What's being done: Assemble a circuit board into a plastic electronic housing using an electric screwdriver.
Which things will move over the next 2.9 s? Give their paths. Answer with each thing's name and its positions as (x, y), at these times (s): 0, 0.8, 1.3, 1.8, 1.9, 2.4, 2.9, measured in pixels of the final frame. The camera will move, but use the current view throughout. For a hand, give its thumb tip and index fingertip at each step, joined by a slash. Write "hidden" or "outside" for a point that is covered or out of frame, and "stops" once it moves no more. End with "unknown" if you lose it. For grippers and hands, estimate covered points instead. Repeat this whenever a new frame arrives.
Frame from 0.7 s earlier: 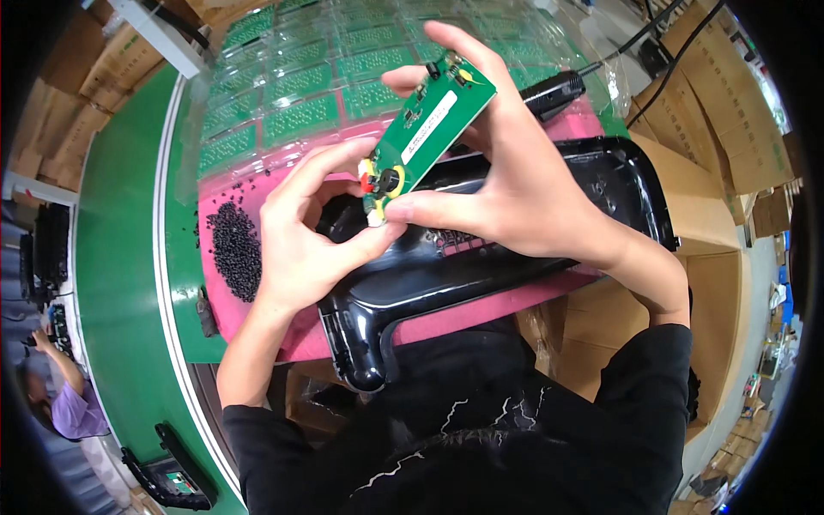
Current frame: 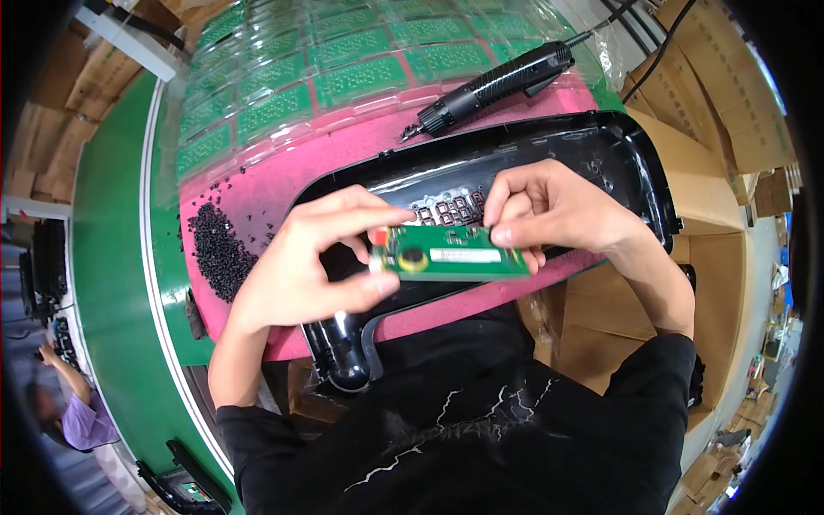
green circuit board with white label: (451, 254) (448, 218) stops
left hand: (398, 285)/(408, 217) (396, 261)/(404, 190) (404, 262)/(403, 194) (406, 265)/(405, 192) (406, 265)/(405, 192) (418, 257)/(406, 185) (273, 253)/(273, 220)
right hand: (494, 236)/(492, 229) (506, 235)/(498, 172) (505, 233)/(489, 173) (507, 231)/(493, 173) (506, 232)/(493, 173) (516, 231)/(495, 154) (547, 56)/(548, 37)

